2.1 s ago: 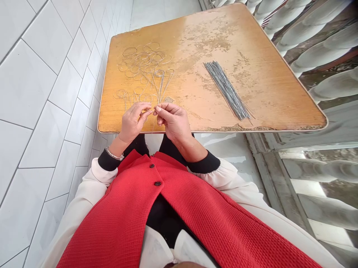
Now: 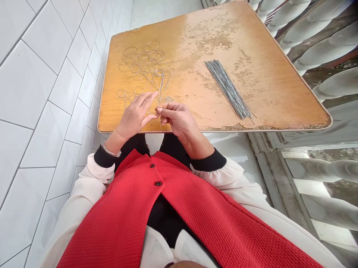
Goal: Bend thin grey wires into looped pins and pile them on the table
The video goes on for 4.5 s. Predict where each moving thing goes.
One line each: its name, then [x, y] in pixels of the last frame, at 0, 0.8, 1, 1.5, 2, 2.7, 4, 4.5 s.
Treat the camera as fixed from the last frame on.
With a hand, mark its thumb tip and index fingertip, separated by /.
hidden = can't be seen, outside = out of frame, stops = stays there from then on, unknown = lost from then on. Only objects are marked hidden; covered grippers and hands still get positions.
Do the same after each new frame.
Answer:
left hand: [158, 117]/[158, 95] [157, 118]/[155, 93] [154, 117]/[151, 92] [149, 100]/[151, 99] [149, 92]/[147, 102] [148, 90]/[146, 101] [152, 115]/[154, 100] [153, 117]/[152, 91]
right hand: [153, 109]/[159, 113] [151, 109]/[155, 111] [151, 110]/[155, 109] [150, 109]/[154, 111] [148, 119]/[149, 117] [148, 120]/[147, 116] [150, 109]/[154, 112] [150, 108]/[154, 110]

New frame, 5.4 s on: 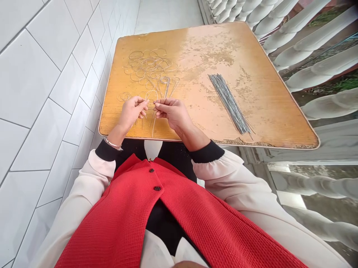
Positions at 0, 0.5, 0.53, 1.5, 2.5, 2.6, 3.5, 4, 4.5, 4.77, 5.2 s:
thin grey wire: [156, 110] [156, 109] [156, 109] [151, 116] [154, 109] [157, 107] [158, 113] [157, 116] [159, 113] [160, 113] [166, 105]
left hand: [148, 101]/[146, 105] [150, 97]/[148, 99] [150, 97]/[148, 99] [140, 102]/[142, 101] [147, 112]/[150, 113] [149, 113]/[152, 115] [154, 121]/[152, 123] [151, 102]/[149, 105] [145, 103]/[149, 104] [149, 102]/[150, 100] [153, 89]/[155, 82]
right hand: [150, 104]/[155, 105] [151, 104]/[154, 104] [151, 103]/[154, 103] [163, 107]/[161, 101] [153, 95]/[152, 97] [156, 96]/[155, 99] [165, 111]/[159, 110] [162, 116]/[158, 117] [160, 122]/[156, 123] [159, 122]/[156, 123] [165, 88]/[164, 95]

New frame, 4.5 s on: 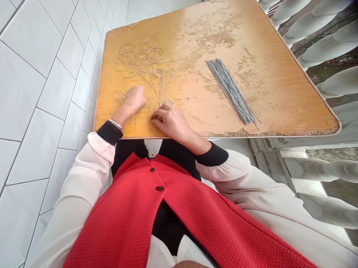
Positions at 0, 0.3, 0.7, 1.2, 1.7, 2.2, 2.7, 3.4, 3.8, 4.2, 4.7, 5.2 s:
thin grey wire: [154, 110] [155, 110] [159, 101] [159, 104] [160, 105] [160, 105] [159, 105] [157, 105] [153, 107] [149, 107] [148, 110] [149, 105]
left hand: [140, 100]/[143, 101] [143, 99]/[144, 97] [144, 86]/[146, 78] [151, 101]/[157, 85] [153, 102]/[156, 90] [153, 104]/[155, 89] [146, 97]/[151, 87] [146, 94]/[149, 87] [142, 95]/[145, 89] [145, 90]/[148, 85] [137, 96]/[139, 94] [145, 130]/[145, 123]
right hand: [156, 120]/[152, 120] [155, 120]/[152, 120] [155, 84]/[156, 91] [150, 90]/[154, 95] [151, 92]/[153, 97] [150, 96]/[157, 101] [150, 94]/[157, 101] [152, 92]/[154, 99] [153, 102]/[152, 99] [154, 106]/[150, 102] [154, 111]/[148, 109] [151, 128]/[144, 126]

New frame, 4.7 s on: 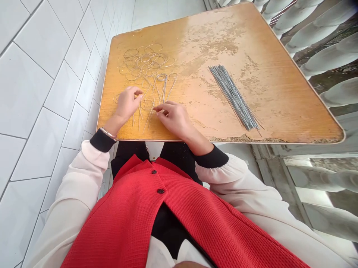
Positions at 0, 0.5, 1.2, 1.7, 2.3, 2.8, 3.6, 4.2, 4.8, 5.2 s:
thin grey wire: hidden hidden hidden hidden [239, 99] [183, 119] [159, 107] [154, 109] [158, 116] [153, 116]
left hand: [140, 99]/[142, 97] [147, 133]/[148, 126] [146, 128]/[147, 122] [141, 128]/[143, 122] [127, 120]/[134, 116] [135, 102]/[141, 87] [130, 94]/[130, 103] [144, 90]/[149, 95] [146, 102]/[147, 104] [141, 97]/[144, 106]
right hand: [157, 113]/[151, 112] [153, 131]/[146, 128] [227, 101]/[233, 92] [236, 104]/[238, 100] [251, 101]/[245, 97] [181, 120]/[186, 122] [170, 112]/[166, 113] [159, 97]/[161, 105] [156, 105]/[160, 106] [156, 106]/[159, 106]

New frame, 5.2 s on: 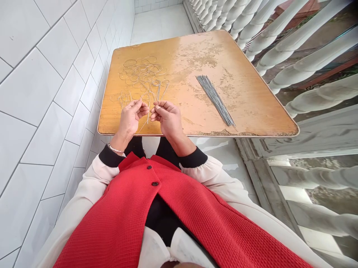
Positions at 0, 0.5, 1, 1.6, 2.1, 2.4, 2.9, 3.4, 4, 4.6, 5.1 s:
thin grey wire: [150, 114] [154, 115] [156, 114] [152, 113] [154, 111] [153, 107] [153, 106] [155, 111] [154, 114] stops
left hand: [140, 97]/[143, 105] [136, 109]/[138, 96] [135, 107]/[139, 108] [145, 109]/[144, 111] [145, 109]/[145, 103] [145, 105]/[146, 107] [147, 105]/[145, 110] [145, 103]/[144, 107] [145, 102]/[144, 109] [144, 103]/[143, 112] [143, 105]/[141, 108]
right hand: [152, 105]/[155, 105] [152, 108]/[155, 107] [153, 111]/[155, 109] [151, 108]/[154, 109] [153, 109]/[154, 110] [151, 108]/[151, 109] [153, 105]/[153, 111] [152, 108]/[152, 113] [150, 111]/[153, 114] [150, 111]/[155, 117] [149, 111]/[154, 118]

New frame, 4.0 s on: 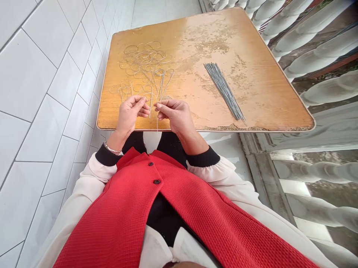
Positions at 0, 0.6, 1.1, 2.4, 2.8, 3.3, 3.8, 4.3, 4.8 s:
left hand: [147, 94]/[146, 102] [145, 95]/[145, 105] [144, 98]/[142, 100] [151, 101]/[149, 107] [152, 101]/[151, 111] [151, 100]/[151, 111] [152, 99]/[151, 111] [153, 100]/[152, 111] [155, 100]/[153, 113]

